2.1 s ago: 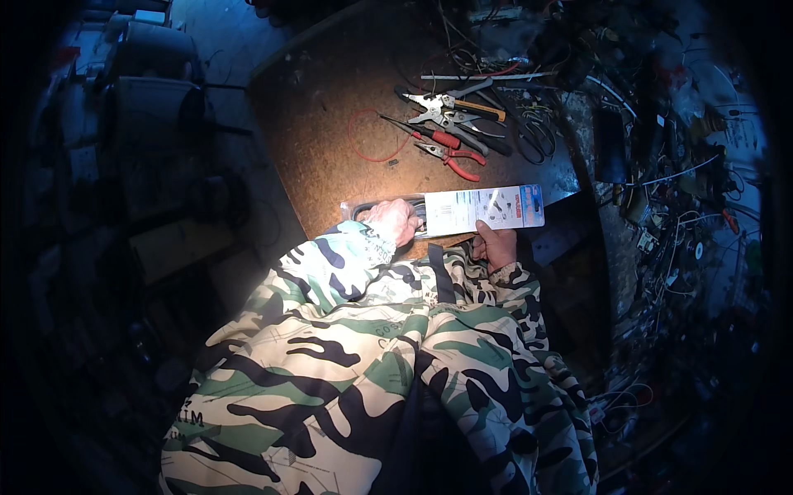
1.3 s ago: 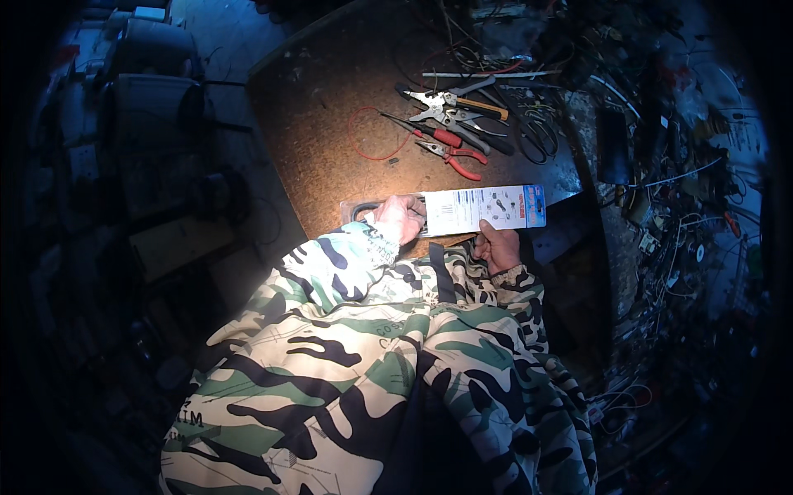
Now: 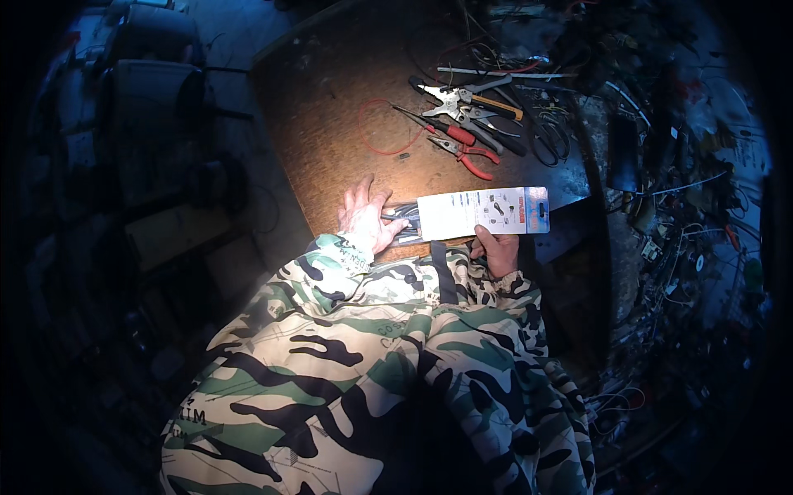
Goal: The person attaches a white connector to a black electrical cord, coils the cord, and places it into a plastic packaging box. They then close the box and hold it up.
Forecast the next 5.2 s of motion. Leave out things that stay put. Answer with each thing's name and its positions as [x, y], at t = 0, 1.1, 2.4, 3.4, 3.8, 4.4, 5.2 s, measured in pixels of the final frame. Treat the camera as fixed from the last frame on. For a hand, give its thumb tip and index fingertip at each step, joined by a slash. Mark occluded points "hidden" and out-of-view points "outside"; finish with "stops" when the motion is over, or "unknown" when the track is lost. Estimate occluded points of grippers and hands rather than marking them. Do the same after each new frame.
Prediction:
coiled black cord: [404, 223] [385, 224] [388, 217] [392, 208] [391, 206] [397, 197] [388, 202]
left hand: [402, 229]/[388, 194] [362, 229]/[348, 221] [375, 239]/[349, 193] [378, 223]/[352, 185] [375, 214]/[363, 194] [383, 197]/[361, 181] [391, 199]/[357, 184]
right hand: [477, 226]/[476, 220] [509, 203]/[516, 194] [500, 213]/[526, 186] [420, 233]/[411, 181] [415, 236]/[412, 176] [512, 219]/[528, 211] [496, 216]/[515, 209]

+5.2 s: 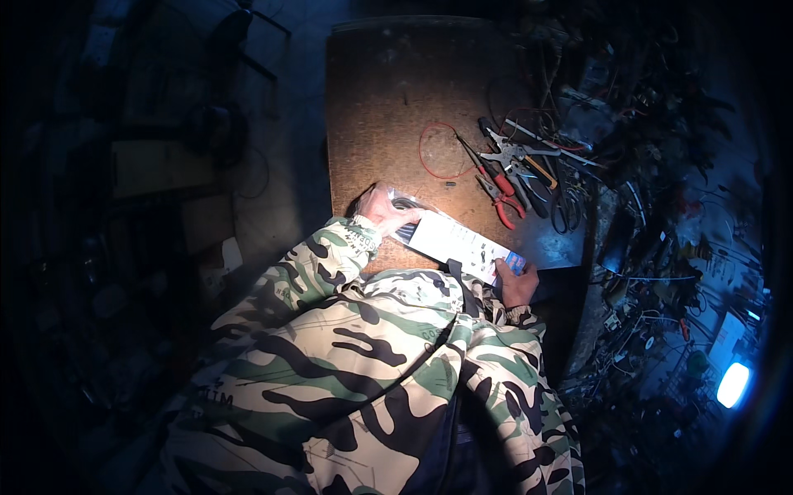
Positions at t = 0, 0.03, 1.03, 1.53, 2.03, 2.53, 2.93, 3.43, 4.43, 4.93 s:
clear plastic package with printed backing card: [451, 240] [451, 240] [448, 246] [436, 246] [446, 250] [455, 256] [449, 257] [446, 257] [447, 255] [437, 256]
coiled black cord: [408, 217] [408, 215] [406, 237] hidden hidden hidden hidden hidden hidden hidden
left hand: [418, 216]/[385, 190] [418, 217]/[384, 189] [417, 230]/[418, 212] [419, 236]/[417, 217] [420, 237]/[421, 213] [439, 244]/[440, 231] [442, 251]/[433, 241] [440, 253]/[434, 244] [408, 247]/[412, 241] [404, 251]/[402, 247]
right hand: [498, 261]/[513, 259] [498, 262]/[513, 259] [477, 240]/[480, 234] [437, 222]/[440, 225] [472, 240]/[479, 225] [470, 262]/[484, 244] [458, 251]/[462, 247] [456, 252]/[457, 247] [492, 255]/[519, 241] [475, 267]/[493, 267]

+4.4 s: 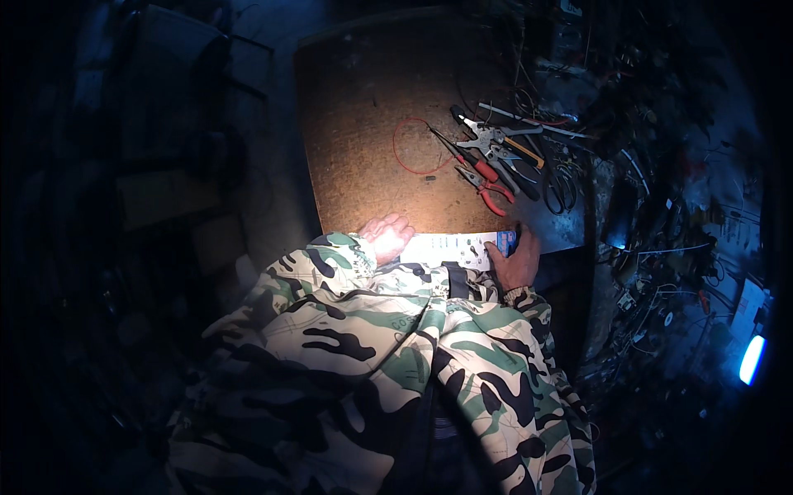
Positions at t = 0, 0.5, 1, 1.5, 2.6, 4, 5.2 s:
clear plastic package with printed backing card: [440, 249] [431, 250] [416, 247] [420, 244] [427, 236] [425, 239] [429, 219]
coiled black cord: hidden hidden hidden [371, 246] [377, 229] hidden hidden
left hand: [400, 244]/[404, 238] [396, 249]/[394, 245] [374, 247]/[380, 237] [366, 253]/[354, 233] [382, 233]/[376, 217] [380, 240]/[377, 233] [404, 233]/[414, 202]
right hand: [486, 244]/[514, 226] [472, 258]/[492, 256] [464, 254]/[471, 249] [478, 247]/[488, 244] [470, 248]/[494, 243] [451, 246]/[492, 226] [458, 231]/[469, 213]

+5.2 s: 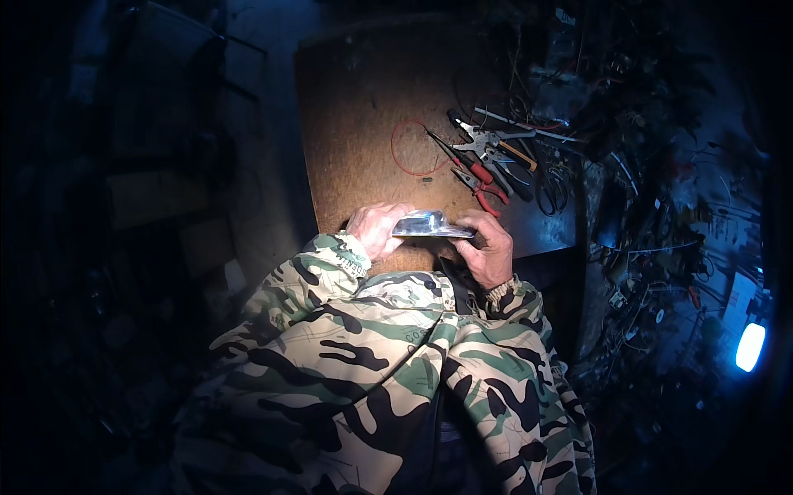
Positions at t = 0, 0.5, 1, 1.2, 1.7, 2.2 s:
clear plastic package with printed backing card: [426, 225] [425, 206] [448, 212] [459, 202] [464, 227] [488, 260]
coiled black cord: hidden [435, 209] [422, 241] [437, 229] [442, 249] [461, 276]
left hand: [401, 240]/[410, 209] [408, 218]/[426, 181] [422, 242]/[430, 217] [442, 222]/[443, 219] [445, 218]/[455, 248] [468, 248]/[470, 265]
right hand: [456, 238]/[467, 219] [469, 217]/[457, 195] [499, 181]/[481, 182] [510, 188]/[474, 176] [500, 231]/[471, 222] [463, 272]/[474, 264]

